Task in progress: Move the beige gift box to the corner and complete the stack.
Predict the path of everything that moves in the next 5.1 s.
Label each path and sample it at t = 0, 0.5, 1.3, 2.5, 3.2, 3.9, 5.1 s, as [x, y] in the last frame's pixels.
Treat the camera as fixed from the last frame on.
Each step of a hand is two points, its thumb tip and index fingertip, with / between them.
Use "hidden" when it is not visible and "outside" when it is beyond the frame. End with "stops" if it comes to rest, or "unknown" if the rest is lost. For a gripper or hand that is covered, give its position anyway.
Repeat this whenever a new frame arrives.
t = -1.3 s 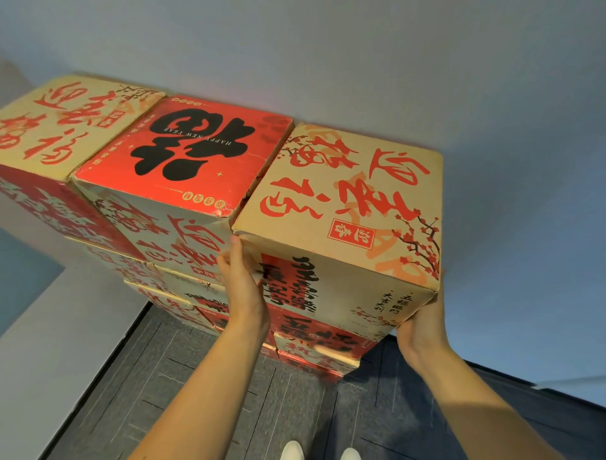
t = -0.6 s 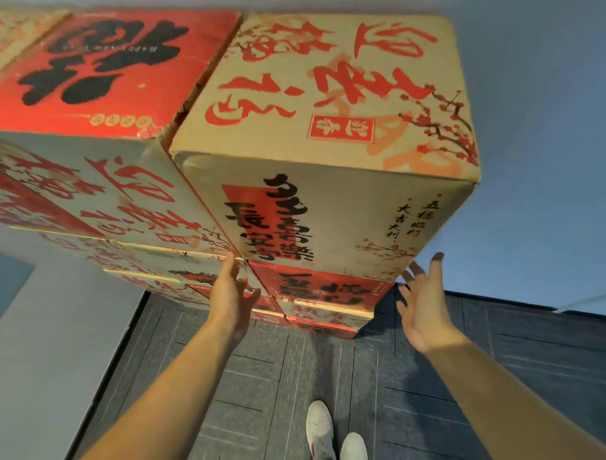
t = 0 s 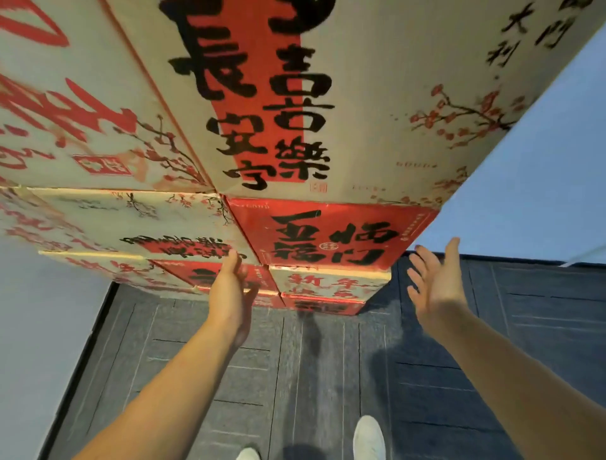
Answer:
left hand: [235, 255]/[251, 255] [261, 274]/[262, 266] [280, 311]/[280, 303] [252, 291]/[245, 285] [224, 287]/[218, 284] [213, 289]/[208, 283] [77, 233]/[97, 240]
right hand: [449, 235]/[415, 243] [397, 270]/[370, 266] [385, 309]/[374, 303] [349, 287]/[341, 280] [323, 281]/[315, 275] [315, 283]/[307, 277] [260, 245]/[259, 263]

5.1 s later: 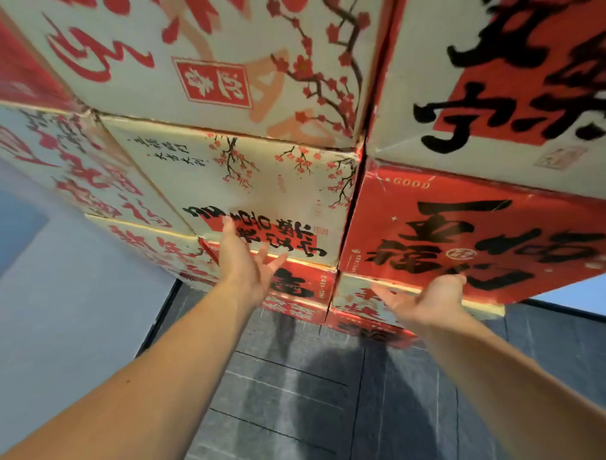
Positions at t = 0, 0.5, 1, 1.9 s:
left hand: [228, 218]/[232, 230] [74, 137]/[117, 181] outside/[43, 113] outside

